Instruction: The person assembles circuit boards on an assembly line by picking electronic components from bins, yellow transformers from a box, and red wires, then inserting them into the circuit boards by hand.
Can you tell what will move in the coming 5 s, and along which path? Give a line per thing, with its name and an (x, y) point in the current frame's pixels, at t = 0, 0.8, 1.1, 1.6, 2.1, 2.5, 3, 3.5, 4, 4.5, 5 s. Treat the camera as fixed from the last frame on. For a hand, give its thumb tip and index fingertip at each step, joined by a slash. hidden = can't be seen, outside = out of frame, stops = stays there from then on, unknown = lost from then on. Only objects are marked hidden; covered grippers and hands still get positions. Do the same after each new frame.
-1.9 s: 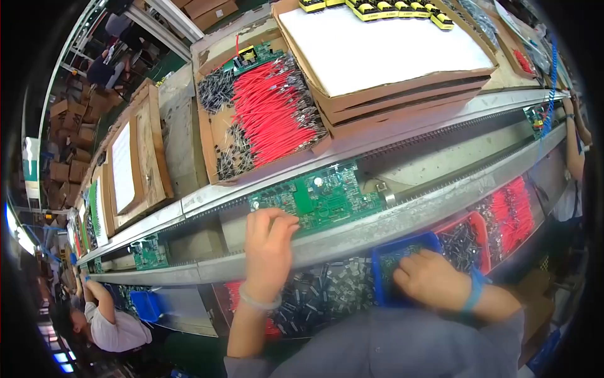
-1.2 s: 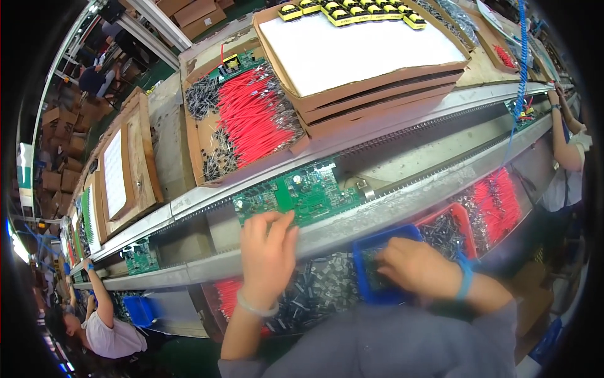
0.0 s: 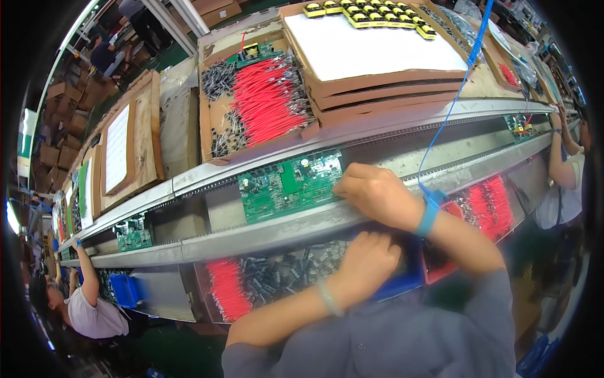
left hand: (384, 261)/(386, 254) (396, 263)/(406, 251) (362, 273)/(379, 259) (255, 221)/(257, 215) (267, 216)/(267, 210) (264, 215)/(264, 211) (269, 213)/(265, 211) (270, 213)/(268, 210) (276, 225)/(275, 212) (320, 273)/(326, 268) (321, 271)/(325, 262)
right hand: (349, 196)/(343, 192) (348, 197)/(340, 192) (348, 200)/(339, 194) (346, 202)/(338, 196) (337, 278)/(338, 272) (334, 279)/(336, 272) (328, 279)/(328, 271) (330, 278)/(327, 271) (342, 262)/(340, 257) (337, 196)/(335, 193) (343, 196)/(339, 192)

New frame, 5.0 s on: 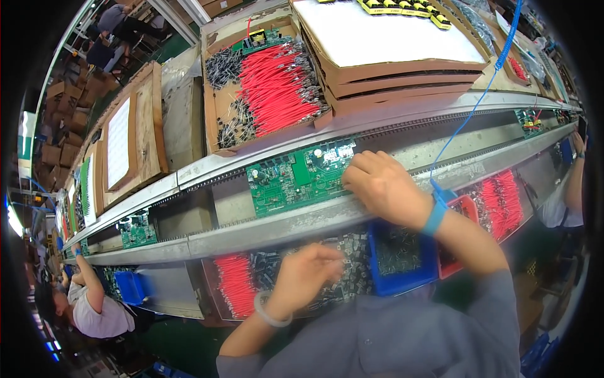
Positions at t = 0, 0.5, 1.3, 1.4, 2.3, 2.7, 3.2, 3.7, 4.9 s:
left hand: (334, 265)/(339, 256) (312, 236)/(317, 221) (323, 197)/(319, 194) (325, 196)/(320, 195) (333, 270)/(341, 256) (336, 267)/(350, 251) (344, 270)/(352, 256) (302, 263)/(297, 251) (268, 212)/(265, 208)
right hand: (358, 188)/(355, 184) (355, 194)/(352, 189) (337, 259)/(339, 254) (338, 265)/(341, 258) (341, 236)/(342, 229) (290, 203)/(290, 196) (292, 202)/(291, 196) (292, 203)/(290, 198) (330, 264)/(330, 258)

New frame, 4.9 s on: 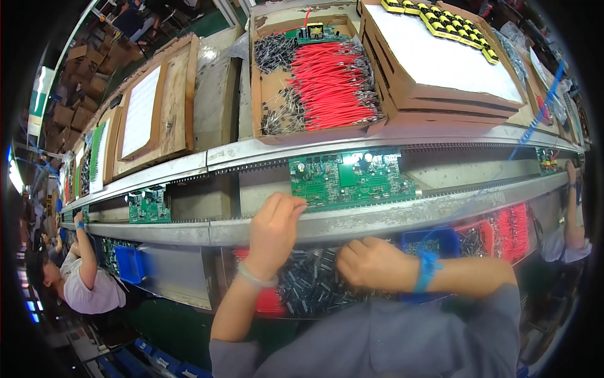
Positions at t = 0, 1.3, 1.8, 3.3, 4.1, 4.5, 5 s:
black cylindrical capacitor: hidden hidden hidden (286, 208) (290, 195) (291, 194) hidden
left hand: (302, 208)/(300, 204) (325, 271)/(333, 255) (326, 271)/(331, 260) (281, 215)/(283, 205) (285, 202)/(287, 193) (287, 201)/(292, 190) (282, 211)/(295, 193)
right hand: (354, 268)/(355, 262) (377, 184)/(372, 174) (374, 183)/(372, 175) (366, 195)/(373, 190) (369, 197)/(370, 193) (369, 196)/(369, 192) (362, 192)/(365, 187)

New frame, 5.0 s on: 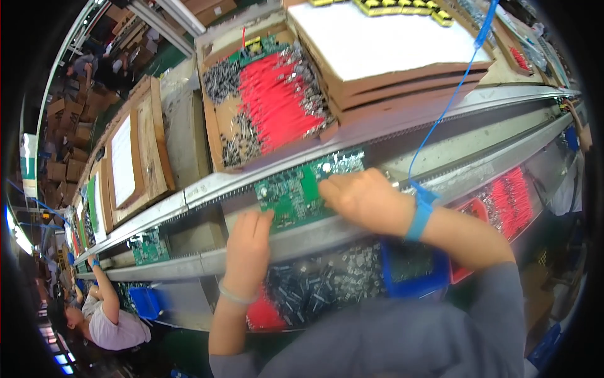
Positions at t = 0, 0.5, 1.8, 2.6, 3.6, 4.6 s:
yellow transformer: hidden hidden (271, 206) (287, 209) (293, 205) (285, 208)
yellow transformer: (442, 17) (442, 17) (454, 25) (450, 24) (349, 186) (347, 187)
left hand: (262, 233)/(270, 214) (288, 164)/(286, 149) (268, 221)/(263, 195) (280, 221)/(283, 202) (287, 220)/(289, 197) (276, 122)/(280, 107)
right hand: (332, 201)/(334, 196) (351, 188)/(348, 173) (453, 15)/(449, 13) (445, 26)/(447, 14) (371, 189)/(351, 175) (370, 196)/(350, 176)

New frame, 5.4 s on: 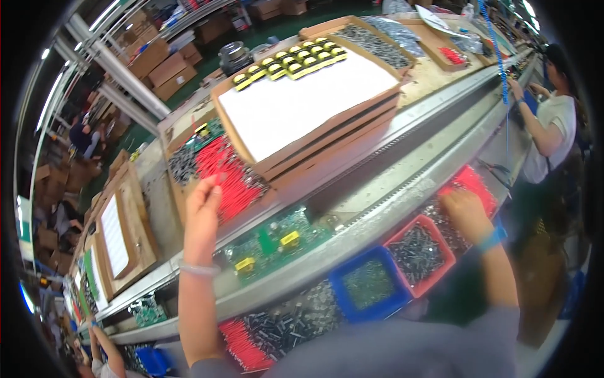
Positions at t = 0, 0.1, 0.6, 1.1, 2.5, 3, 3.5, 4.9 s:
red wire with metal terminal: (221, 170) (220, 180) (261, 225) (271, 222) (211, 252) (212, 253) (219, 248) (219, 243)
red wire with metal terminal: hidden hidden hidden (449, 189) (272, 224) (273, 224) (264, 219) (264, 219)
red wire with metal terminal: hidden hidden hidden hidden (309, 205) (291, 208) (279, 207) (279, 207)
left hand: (215, 188)/(217, 177) (229, 199)/(232, 187) (272, 223)/(269, 220) (277, 224)/(273, 221) (218, 268)/(223, 258) (228, 256)/(223, 251) (234, 250)/(230, 245) (239, 340)/(235, 335)
right hand: (449, 211)/(447, 205) (452, 211)/(450, 205) (457, 208)/(455, 202) (457, 206)/(455, 202) (314, 208)/(318, 201) (298, 215)/(300, 203) (295, 228)/(306, 229) (261, 235)/(261, 231)

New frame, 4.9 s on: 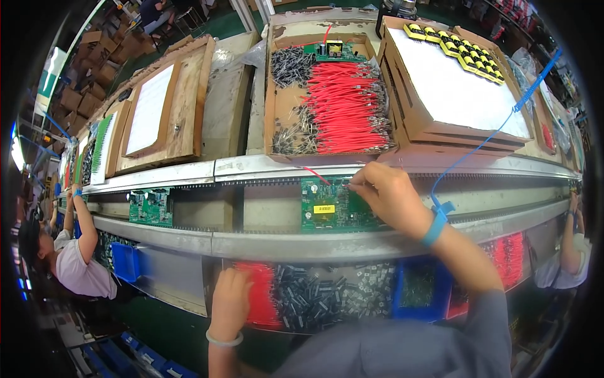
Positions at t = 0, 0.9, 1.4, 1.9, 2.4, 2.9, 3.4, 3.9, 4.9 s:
green circuit board: (356, 203) (356, 203) (356, 203) (356, 203) (356, 203) (356, 203) (356, 203) (369, 202) (548, 196)
red wire with metal terminal: (351, 185) (343, 171) (343, 171) (343, 171) (343, 171) (343, 171) (343, 171) (343, 171) hidden
red wire with metal terminal: hidden (286, 213) (291, 210) (285, 206) (294, 202) (292, 208) (296, 209) (312, 206) hidden
left hand: (248, 285)/(247, 277) (269, 219)/(272, 212) (275, 214)/(283, 207) (278, 212)/(279, 206) (292, 207)/(282, 178) (288, 217)/(278, 191) (288, 217)/(284, 192) (296, 220)/(298, 194) (226, 201)/(223, 187)
right hand: (353, 187)/(357, 182) (480, 209)/(480, 198) (519, 252)/(519, 239) (516, 249)/(516, 248) (520, 241)/(529, 221) (402, 211)/(398, 199) (392, 208)/(384, 197) (386, 240)/(382, 207) (529, 212)/(530, 209)

